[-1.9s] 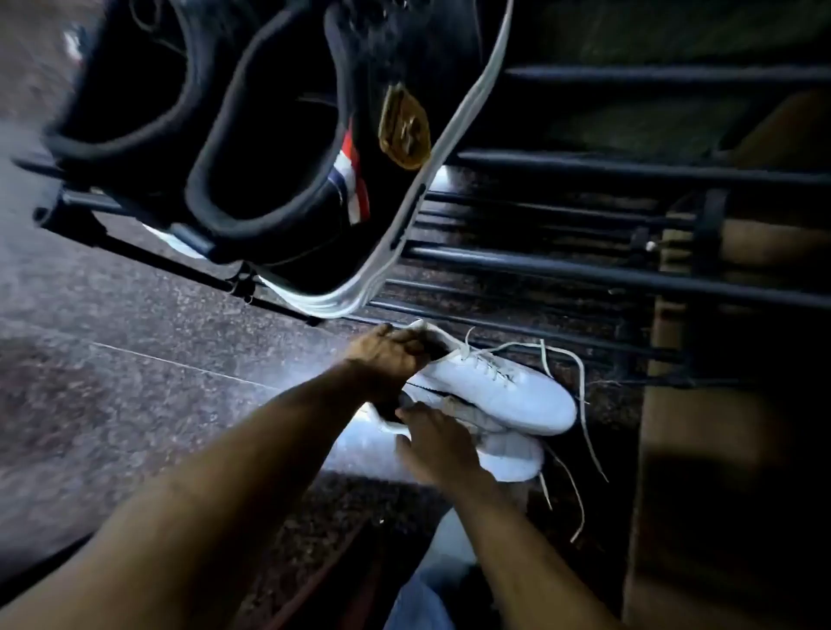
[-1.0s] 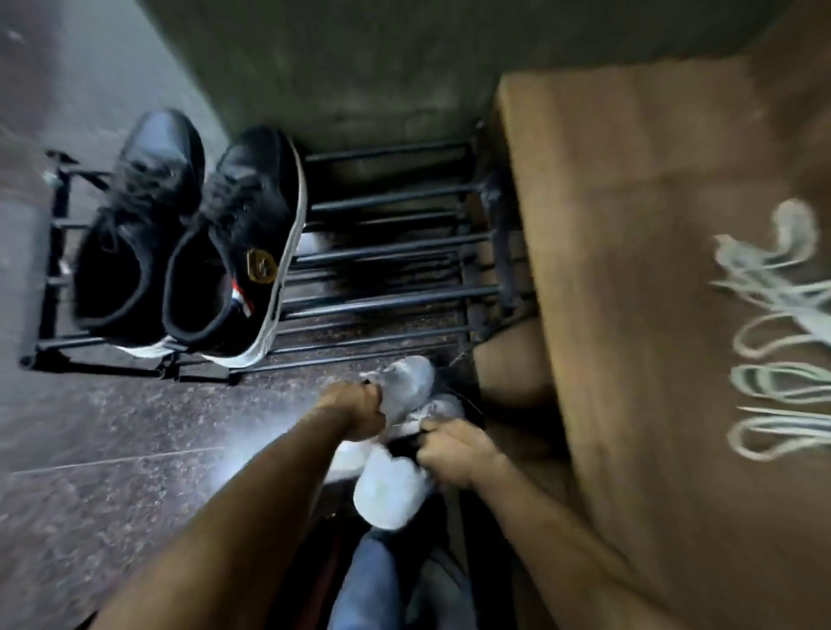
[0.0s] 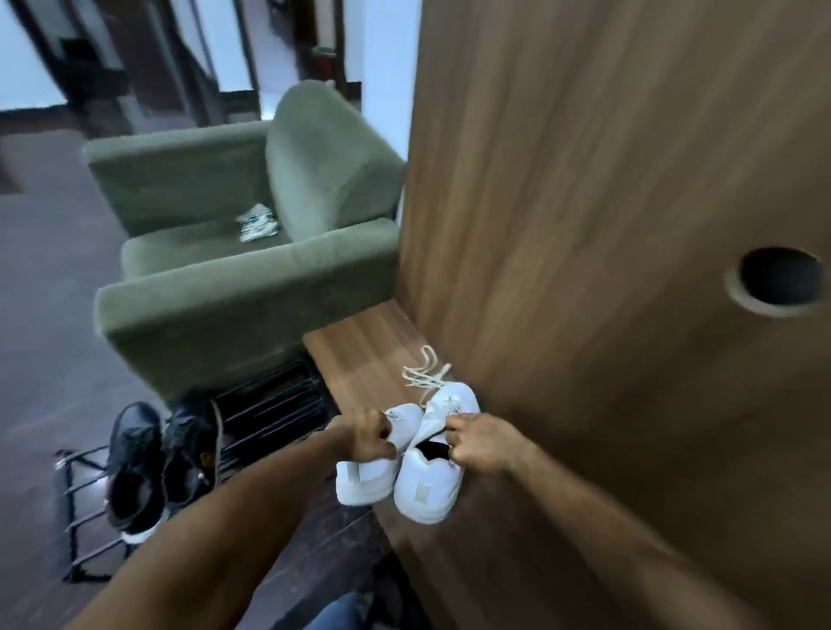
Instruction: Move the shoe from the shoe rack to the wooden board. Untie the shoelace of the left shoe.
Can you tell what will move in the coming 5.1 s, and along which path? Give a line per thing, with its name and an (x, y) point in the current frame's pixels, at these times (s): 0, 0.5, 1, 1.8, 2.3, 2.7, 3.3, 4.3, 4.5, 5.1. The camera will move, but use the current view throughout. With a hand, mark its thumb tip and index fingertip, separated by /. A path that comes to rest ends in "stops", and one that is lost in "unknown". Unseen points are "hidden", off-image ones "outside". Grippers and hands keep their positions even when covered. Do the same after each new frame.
white sneaker: (379, 455) (500, 525) (534, 575) (520, 599) (502, 609) (502, 609) (505, 605) (505, 605) (503, 612) (495, 617)
white sneaker: (436, 452) (541, 591) outside outside outside outside outside stops
white shoelace: (393, 417) (509, 500) (544, 567) (526, 581) (513, 586) (512, 585) (513, 584) (513, 584) (513, 584) (510, 597)
left hand: (394, 452)/(374, 448) (499, 552)/(496, 525) outside/(511, 618) outside/(509, 626) outside outside outside outside outside (485, 593)/(486, 597)
right hand: (490, 479)/(485, 465) outside outside outside outside outside outside/(558, 628) (515, 628)/(516, 623) (515, 624)/(516, 619) outside/(530, 608)

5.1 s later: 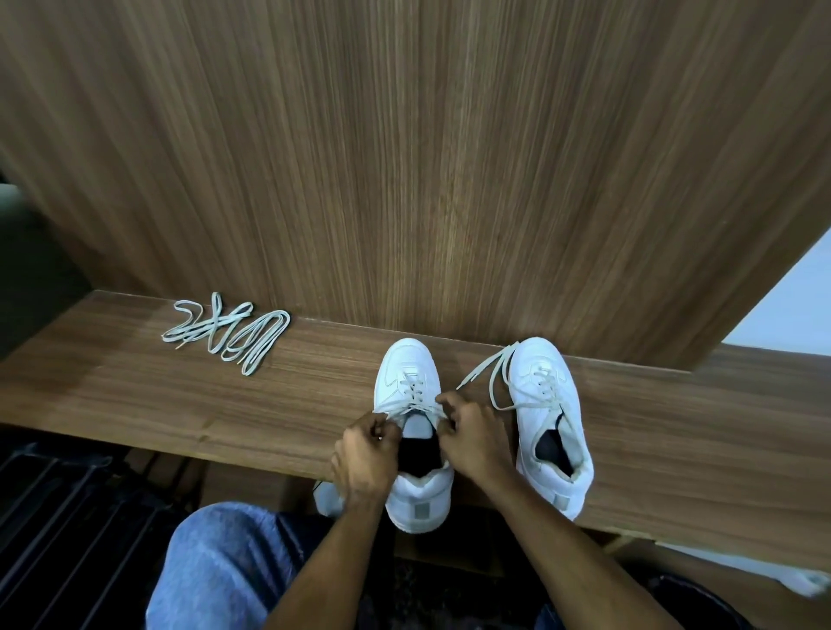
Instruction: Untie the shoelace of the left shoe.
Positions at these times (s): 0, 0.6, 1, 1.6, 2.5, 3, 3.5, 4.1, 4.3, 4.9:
white shoelace: (412, 403) (405, 399) (468, 342) (411, 406) (420, 405) (424, 405) (425, 410) (422, 403) (432, 412) (416, 406)
left hand: (388, 420)/(393, 426) (389, 418)/(394, 416) (394, 415)/(396, 420) (396, 419)/(405, 396) (414, 408)/(420, 395) (429, 410)/(418, 401) (427, 419)/(422, 405) (426, 400)/(423, 382) (423, 410)/(419, 412) (406, 391)/(397, 365)
right hand: (445, 419)/(433, 393) (408, 405)/(411, 405) (478, 250)/(487, 261) (426, 432)/(434, 414) (452, 423)/(447, 404) (446, 419)/(451, 417) (444, 420)/(445, 408) stops

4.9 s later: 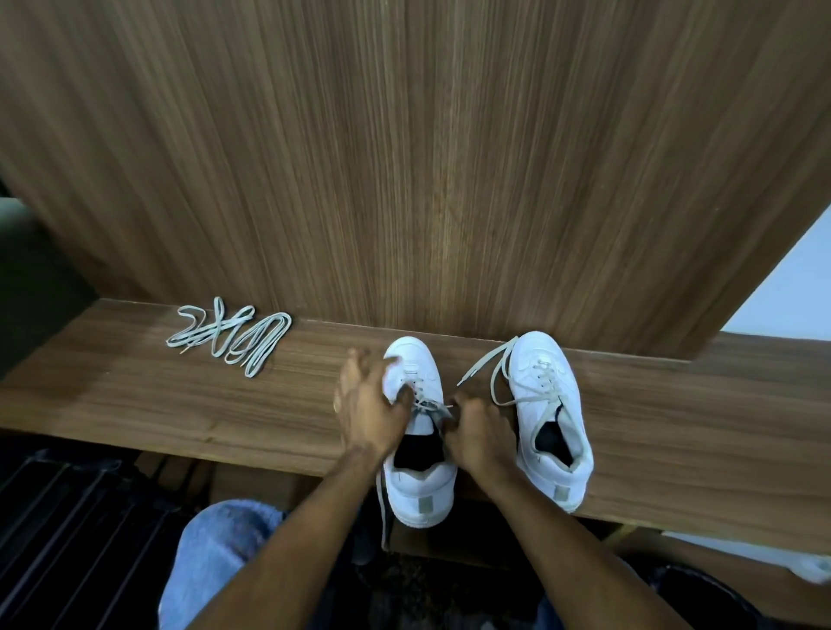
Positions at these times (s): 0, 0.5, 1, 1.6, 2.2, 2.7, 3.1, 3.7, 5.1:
white shoelace: (415, 401) (387, 410) (400, 402) (407, 400) (410, 396) (411, 392) (407, 401) (451, 369) (414, 397)
left hand: (405, 387)/(395, 361) (359, 349)/(351, 341) (393, 407)/(387, 409) (404, 421)/(395, 434) (393, 417)/(390, 430) (393, 416)/(389, 433) (396, 415)/(391, 429) (396, 417)/(390, 431) (383, 422)/(380, 443)
right hand: (446, 417)/(447, 402) (445, 417)/(448, 407) (443, 419)/(442, 403) (440, 420)/(417, 388) (430, 386)/(432, 378) (427, 362)/(427, 371) (410, 402)/(410, 387) (484, 323)/(492, 307) (440, 406)/(446, 420)

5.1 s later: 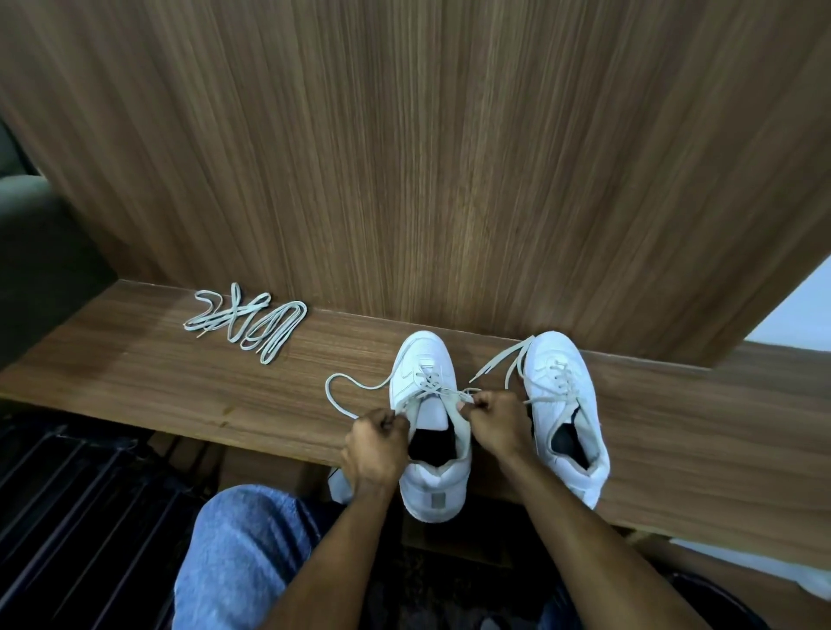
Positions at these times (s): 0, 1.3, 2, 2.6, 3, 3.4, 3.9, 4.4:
white shoelace: (431, 392) (435, 387) (431, 386) (439, 394) (376, 385) (415, 392) (407, 397) (415, 393)
left hand: (399, 415)/(396, 436) (407, 367)/(408, 372) (404, 349)/(415, 350) (435, 389)/(431, 385) (355, 273)/(354, 278) (423, 405)/(406, 406) (409, 403)/(400, 413) (409, 405)/(403, 415)
right hand: (456, 402)/(462, 417) (461, 407)/(463, 404) (462, 400)/(465, 403) (462, 408)/(466, 409) (464, 405)/(469, 411) (461, 409)/(465, 403) (427, 396)/(422, 386) (431, 401)/(427, 383)

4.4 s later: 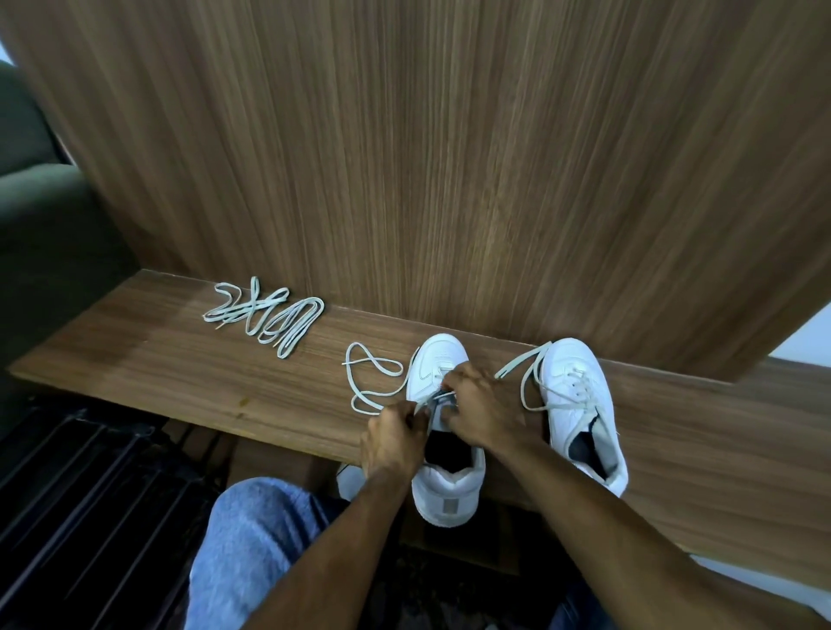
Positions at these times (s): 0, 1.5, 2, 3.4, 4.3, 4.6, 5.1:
white shoelace: (431, 394) (434, 395) (484, 387) (443, 382) (450, 388) (455, 392) (446, 386)
left hand: (425, 405)/(418, 415) (426, 404)/(419, 419) (426, 403)/(417, 416) (419, 361)/(418, 365) (434, 363)/(426, 341) (446, 381)/(443, 375) (438, 357)/(432, 337)
right hand: (447, 403)/(443, 385) (436, 407)/(440, 384) (501, 316)/(502, 328) (475, 404)/(475, 412) stops

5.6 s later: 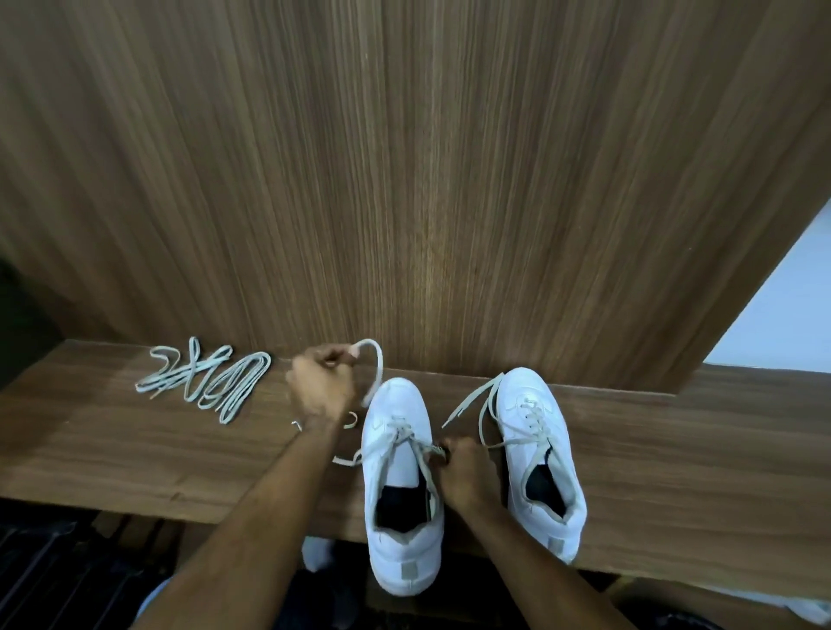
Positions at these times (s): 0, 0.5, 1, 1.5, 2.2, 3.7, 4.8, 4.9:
white shoelace: (373, 422) (383, 433) (387, 445) (396, 436) (391, 446) (451, 425) (410, 436) (418, 436)
left hand: (353, 348)/(358, 350) (387, 458)/(374, 465) (380, 458)/(371, 467) (382, 456)/(368, 474) (378, 460)/(361, 481) (379, 460)/(364, 478) (390, 444)/(396, 417) (407, 433)/(407, 420)
right hand: (431, 449)/(431, 459) (434, 457)/(445, 468) (409, 469)/(402, 441) (406, 437)/(413, 412) (401, 445)/(404, 420) (498, 314)/(493, 317) (436, 457)/(430, 455) (435, 456)/(431, 454)

